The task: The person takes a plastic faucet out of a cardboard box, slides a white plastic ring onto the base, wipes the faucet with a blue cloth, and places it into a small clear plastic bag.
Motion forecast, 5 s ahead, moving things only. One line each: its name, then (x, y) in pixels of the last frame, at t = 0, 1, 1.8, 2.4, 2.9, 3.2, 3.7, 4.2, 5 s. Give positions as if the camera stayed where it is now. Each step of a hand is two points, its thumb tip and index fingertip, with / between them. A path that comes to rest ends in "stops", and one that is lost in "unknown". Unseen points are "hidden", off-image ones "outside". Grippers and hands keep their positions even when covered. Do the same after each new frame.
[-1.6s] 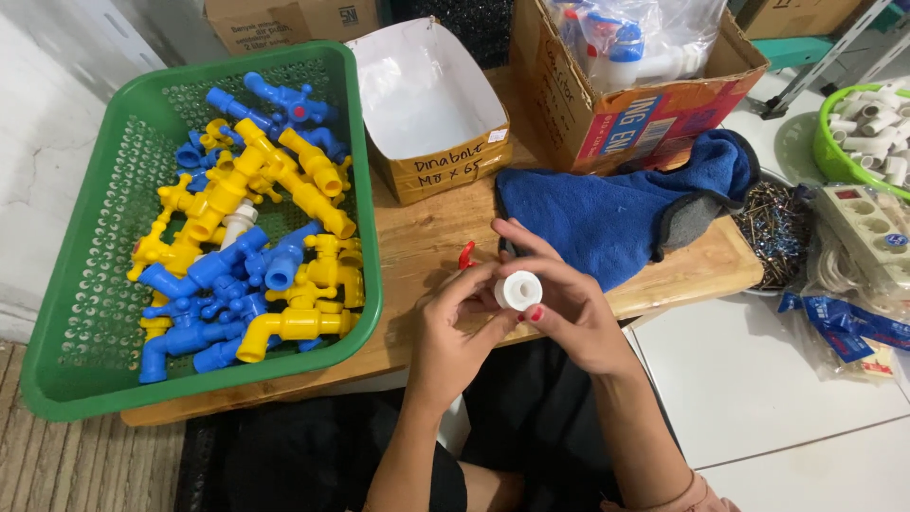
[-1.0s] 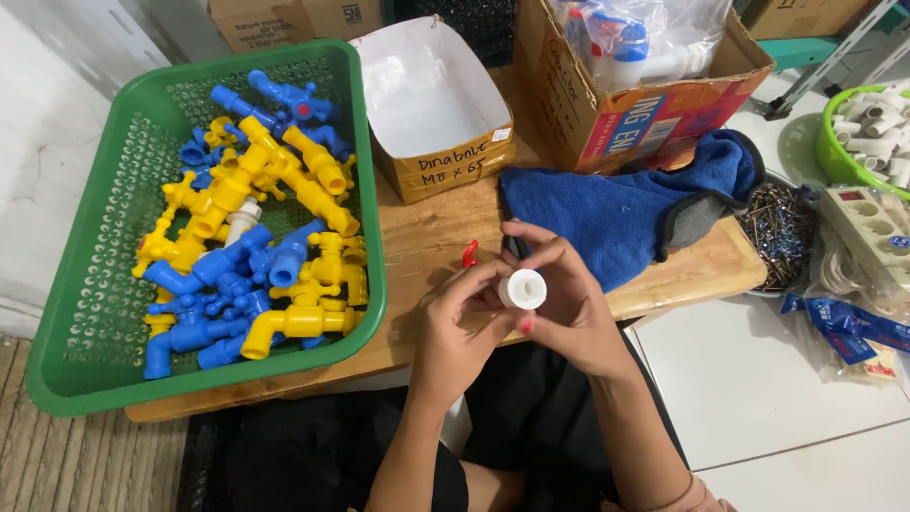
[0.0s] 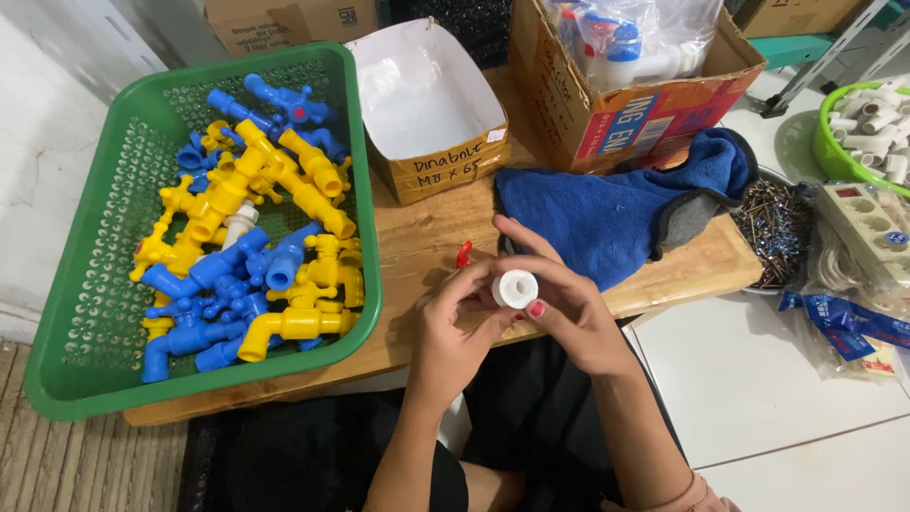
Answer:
white plastic faucet with red handle: (503, 286) (503, 288) (508, 293) (504, 293) (508, 289) (507, 275) (507, 285) (513, 289) (484, 280)
left hand: (524, 304)/(504, 265) (518, 295)/(516, 262) (510, 300)/(517, 268) (508, 301)/(517, 266) (508, 296)/(508, 277) (510, 283)/(508, 264) (510, 298)/(511, 277) (514, 306)/(514, 288) (496, 297)/(494, 254)
right hand: (522, 307)/(501, 263) (501, 319)/(536, 281) (502, 322)/(518, 279) (504, 323)/(504, 273) (496, 315)/(502, 272) (495, 287)/(513, 259) (498, 300)/(508, 265) (507, 309)/(508, 271) (511, 297)/(507, 262)

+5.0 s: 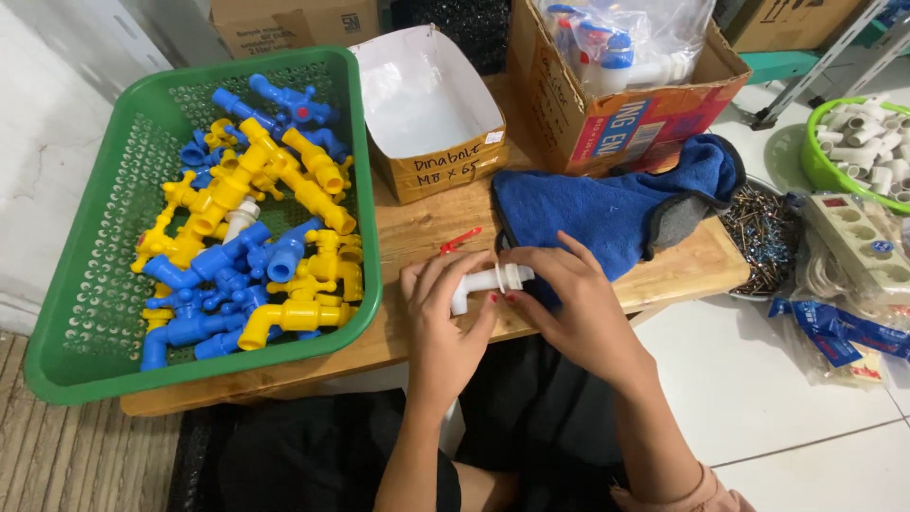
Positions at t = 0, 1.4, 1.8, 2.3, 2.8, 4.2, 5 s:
white plastic faucet with red handle: (479, 280) (459, 276) (459, 276) (459, 276) (459, 276) (461, 291) (474, 285)
small clear plastic bag: hidden hidden (410, 129) (408, 125) (404, 55) (458, 192) (483, 222)
left hand: (490, 295)/(489, 252) (396, 61)/(397, 33) (409, 152)/(396, 142) (412, 148)/(396, 148) (392, 3)/(363, 28) (444, 207)/(459, 200) (455, 239)/(469, 233)
right hand: (505, 295)/(501, 260) (461, 19)/(453, 29) (421, 156)/(405, 122) (424, 143)/(425, 133) (429, 43)/(412, 35) (480, 303)/(483, 286) (484, 309)/(477, 286)

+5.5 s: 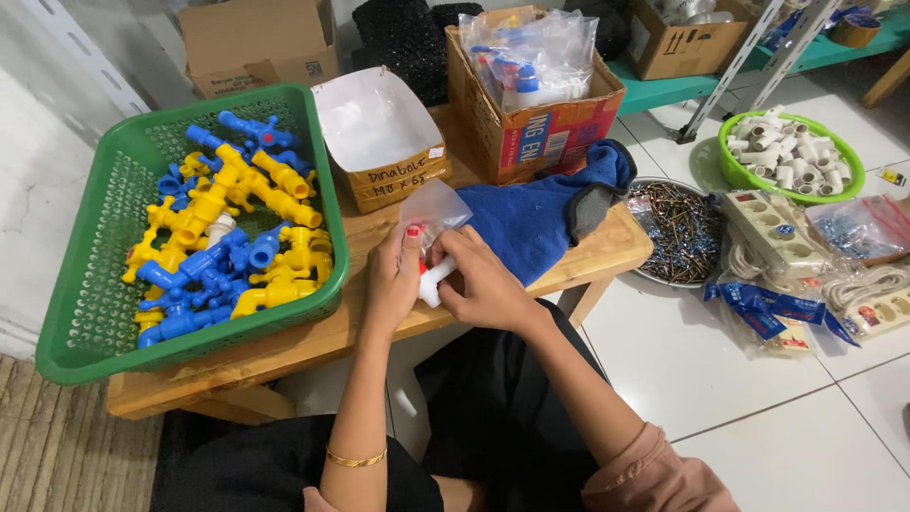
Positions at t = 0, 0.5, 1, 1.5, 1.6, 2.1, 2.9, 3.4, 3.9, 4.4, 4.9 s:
white plastic faucet with red handle: (435, 273) (433, 281) (438, 272) (432, 264) (430, 258) (443, 258) (458, 243) (504, 226) (498, 298) (492, 271) (519, 262)
small clear plastic bag: (435, 215) (433, 214) (417, 213) (406, 232) (406, 215) (414, 213) (416, 206) (415, 240) (432, 242) (432, 219) (416, 215)
left hand: (410, 225)/(427, 224) (416, 230)/(429, 229) (411, 227)/(418, 234) (411, 224)/(410, 217) (417, 221)/(419, 215) (395, 234)/(410, 218) (409, 234)/(419, 206) (423, 244)/(412, 219) (421, 254)/(423, 212) (419, 231)/(435, 209) (416, 252)/(434, 225)
right hand: (441, 289)/(436, 267) (424, 311)/(428, 273) (428, 301)/(434, 262) (435, 269)/(434, 253) (443, 262)/(437, 251) (467, 253)/(462, 270) (471, 228)/(465, 266) (514, 229)/(495, 229) (517, 281)/(501, 280) (505, 255)/(498, 261) (531, 249)/(519, 256)

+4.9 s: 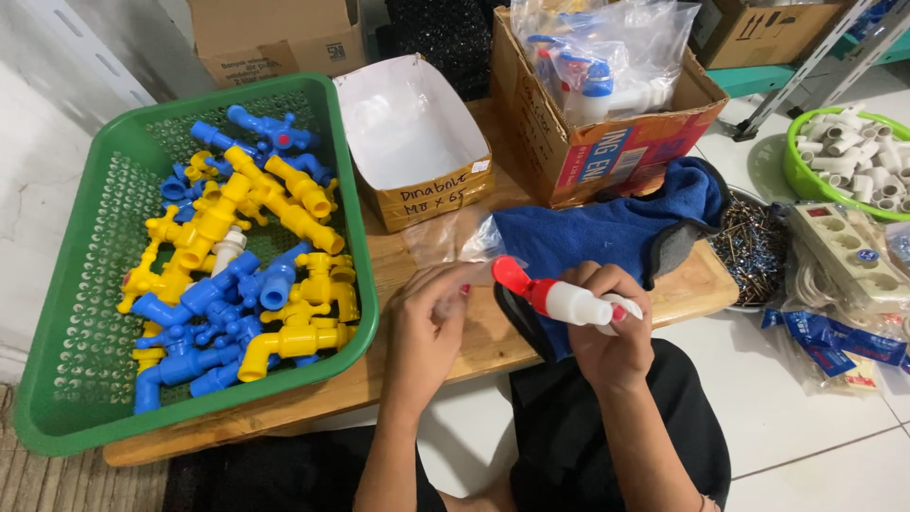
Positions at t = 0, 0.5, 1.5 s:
white plastic faucet with red handle: (572, 302) (588, 348) (579, 344)
small clear plastic bag: (458, 252) (459, 263) (459, 277)
left hand: (456, 296)/(480, 266) (458, 320)/(493, 278) (482, 312)/(503, 287)
right hand: (606, 312)/(585, 313) (632, 352)/(609, 351) (617, 349)/(602, 360)

